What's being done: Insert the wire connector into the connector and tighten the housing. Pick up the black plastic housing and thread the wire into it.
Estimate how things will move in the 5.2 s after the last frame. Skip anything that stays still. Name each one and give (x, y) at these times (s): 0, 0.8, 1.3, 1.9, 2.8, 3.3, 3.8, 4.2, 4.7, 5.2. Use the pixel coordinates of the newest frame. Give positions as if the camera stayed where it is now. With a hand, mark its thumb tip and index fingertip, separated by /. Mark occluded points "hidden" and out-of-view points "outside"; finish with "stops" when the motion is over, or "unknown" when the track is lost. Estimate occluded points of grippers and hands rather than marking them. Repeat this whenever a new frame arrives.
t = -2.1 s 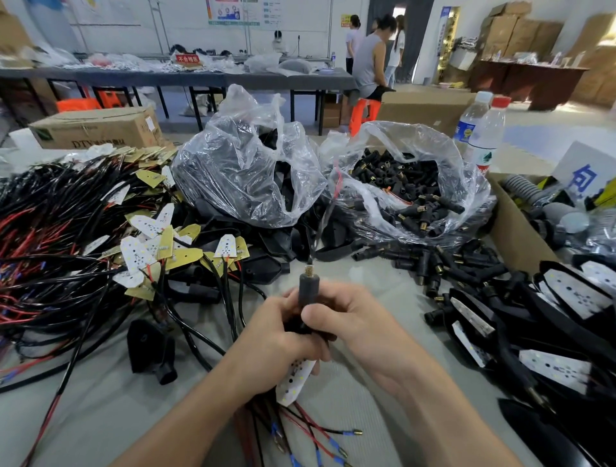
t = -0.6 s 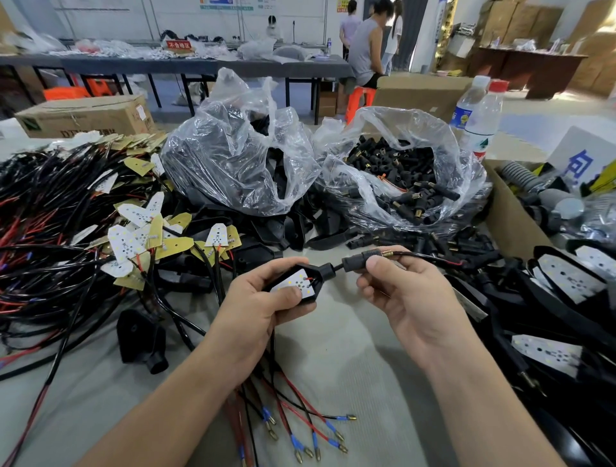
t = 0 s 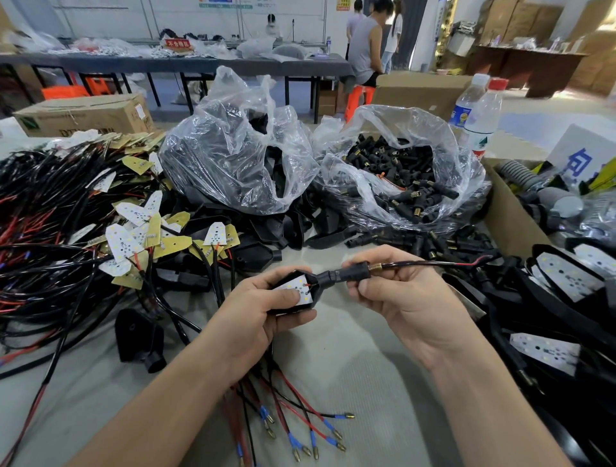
black lamp housing with white LED board and cable: (296, 292) (296, 294) (311, 278) (304, 266) (548, 237) (543, 233) stops
black connector stem with brass thread: (352, 272) (335, 279) (347, 259) (347, 247) (604, 270) (590, 265) (590, 265) (590, 265) hidden hidden
white and yellow LED board with black cable: (216, 235) (216, 235) (216, 235) (216, 235) (216, 235) (216, 235) (216, 235) (228, 241) (286, 259) (286, 182)
left hand: (299, 297)/(315, 277) (304, 297)/(317, 273) (301, 290)/(309, 265) (289, 277)/(302, 270) (522, 270)/(507, 203) (402, 289)/(438, 302) (255, 289)/(249, 254) (235, 286)/(251, 245) (266, 286)/(264, 232) (235, 284)/(228, 228)
right hand: (354, 293)/(354, 265) (338, 274)/(328, 271) (356, 253)/(343, 242) (385, 228)/(399, 255) outside (481, 327)/(462, 316) (274, 303)/(281, 301) (300, 304)/(296, 301) (299, 281)/(287, 268) (371, 241)/(365, 252)

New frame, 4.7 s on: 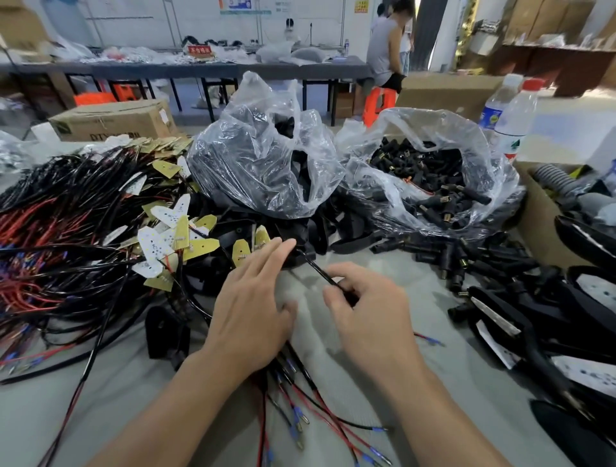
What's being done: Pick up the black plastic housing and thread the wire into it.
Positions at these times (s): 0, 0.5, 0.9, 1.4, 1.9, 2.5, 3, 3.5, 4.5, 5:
white and yellow LED board with black cable: (313, 265) (315, 186) (367, 154) (327, 192) (321, 224) (348, 274) (266, 222) (431, 371) (446, 277) (360, 143)
black plastic lamp housing: (284, 262) (284, 262) (299, 260) (313, 283) (318, 282) (327, 261) (330, 276) (333, 278) (332, 278) (333, 285)
left hand: (292, 291)/(291, 237) (261, 288)/(255, 232) (290, 275)/(295, 270) (327, 305)/(310, 300) (334, 314)/(324, 262) (335, 293)/(339, 256) (339, 315)/(342, 266) (345, 316)/(352, 272) (341, 318)/(355, 283) (335, 339)/(349, 302)
right hand: (326, 287)/(316, 274) (403, 248)/(397, 260) (389, 251)/(383, 262) (365, 263)/(353, 257) (345, 280)/(351, 282) (339, 286)/(356, 303) (369, 255)/(362, 251) (348, 262)/(346, 278) (335, 283)/(343, 284) (384, 253)/(376, 249)

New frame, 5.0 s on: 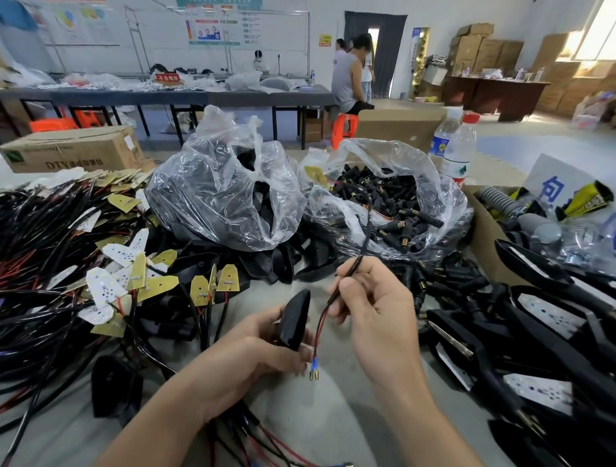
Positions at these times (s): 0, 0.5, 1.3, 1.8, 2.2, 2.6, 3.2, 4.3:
white and yellow LED board with black cable: (317, 176) (354, 197) (385, 232) (425, 281) (437, 295) (436, 281) (433, 298) (440, 303)
black plastic lamp housing: (295, 320) (296, 323) (301, 320) (300, 318) (300, 318) (287, 305) stops
left hand: (300, 375)/(314, 334) (303, 365)/(320, 328) (311, 352)/(322, 324) (305, 349)/(320, 327) (307, 347)/(320, 325) (297, 339)/(308, 308) (303, 345)/(312, 309) (305, 355)/(310, 312)
right hand: (345, 282)/(336, 280) (341, 281)/(333, 279) (348, 280)/(340, 278) (350, 280)/(344, 281) (351, 278)/(347, 278) (345, 281)/(343, 282) (312, 312)/(310, 304) (330, 295)/(339, 298)

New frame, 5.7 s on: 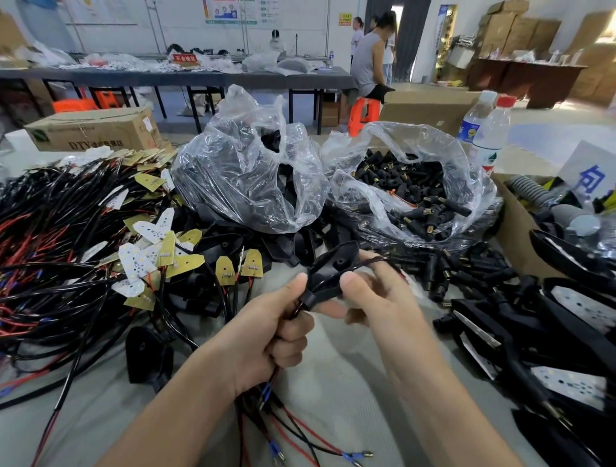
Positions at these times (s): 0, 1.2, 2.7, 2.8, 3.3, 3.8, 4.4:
white and yellow LED board with black cable: (412, 284) (377, 275) (409, 252) (411, 252) (389, 262) (403, 250) (371, 252)
black plastic lamp housing: (330, 272) (334, 262) (343, 302) (339, 289) (331, 297) (354, 302) (337, 304)
left hand: (303, 275)/(337, 308) (263, 254)/(268, 273) (335, 322)/(334, 283) (334, 310)/(329, 269) (332, 312)/(335, 285) (338, 311)/(344, 284) (331, 287)/(328, 270)
right hand: (339, 279)/(336, 273) (355, 279)/(341, 276) (392, 260)/(396, 264) (394, 260)/(398, 265) (370, 269)/(369, 264) (391, 258)/(380, 250) (355, 276)/(346, 278)

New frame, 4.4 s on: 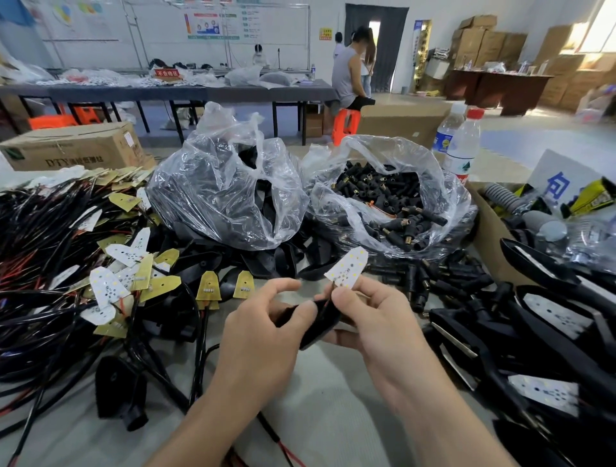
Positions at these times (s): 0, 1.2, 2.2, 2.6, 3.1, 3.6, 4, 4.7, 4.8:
white and yellow LED board with black cable: (347, 267) (359, 266) (295, 302) (274, 287) (225, 266) (218, 270) (241, 319) (375, 420) (376, 426)
black plastic lamp housing: (316, 321) (358, 280) (293, 305) (279, 292) (230, 272) (223, 276) (245, 326) outside outside
left hand: (309, 303)/(306, 286) (336, 349)/(332, 380) (287, 306)/(291, 297) (260, 281)/(273, 280) (219, 266)/(228, 264) (204, 267)/(209, 268) (242, 317)/(251, 311) (269, 288)/(280, 294) (272, 290)/(285, 296)
right hand: (333, 291)/(323, 294) (351, 281)/(335, 278) (313, 319)/(311, 320) (312, 320)/(308, 308) (336, 329)/(307, 322) (354, 285)/(354, 288) (381, 283)/(364, 261) (296, 354)/(277, 360) (291, 364)/(271, 369)

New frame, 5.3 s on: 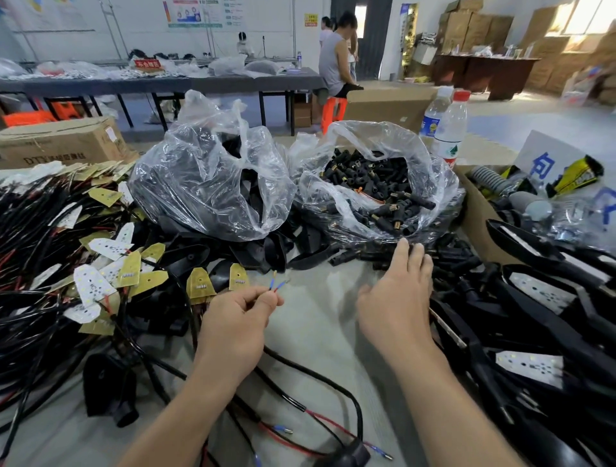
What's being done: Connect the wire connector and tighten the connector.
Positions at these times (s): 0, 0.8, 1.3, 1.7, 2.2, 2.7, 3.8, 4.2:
white and yellow LED board with black cable: (342, 390) (354, 388) (353, 386) (351, 385) (355, 390) stops
black connector stem with brass thread: hidden (361, 290) (354, 290) (330, 283) (331, 281) (329, 283) (333, 282) (335, 282)
left hand: (270, 289)/(283, 294) (279, 308)/(280, 303) (290, 316)/(292, 313) (286, 305)/(300, 299) (287, 310)/(302, 310) (292, 308)/(306, 304) (294, 312)/(304, 296) (291, 312)/(306, 312)
right hand: (372, 284)/(408, 239) (350, 297)/(344, 291) (333, 290)/(325, 288) (345, 272)/(340, 269) (344, 271)/(341, 267) (342, 274)/(338, 269) (346, 270)/(341, 266) (346, 272)/(341, 267)

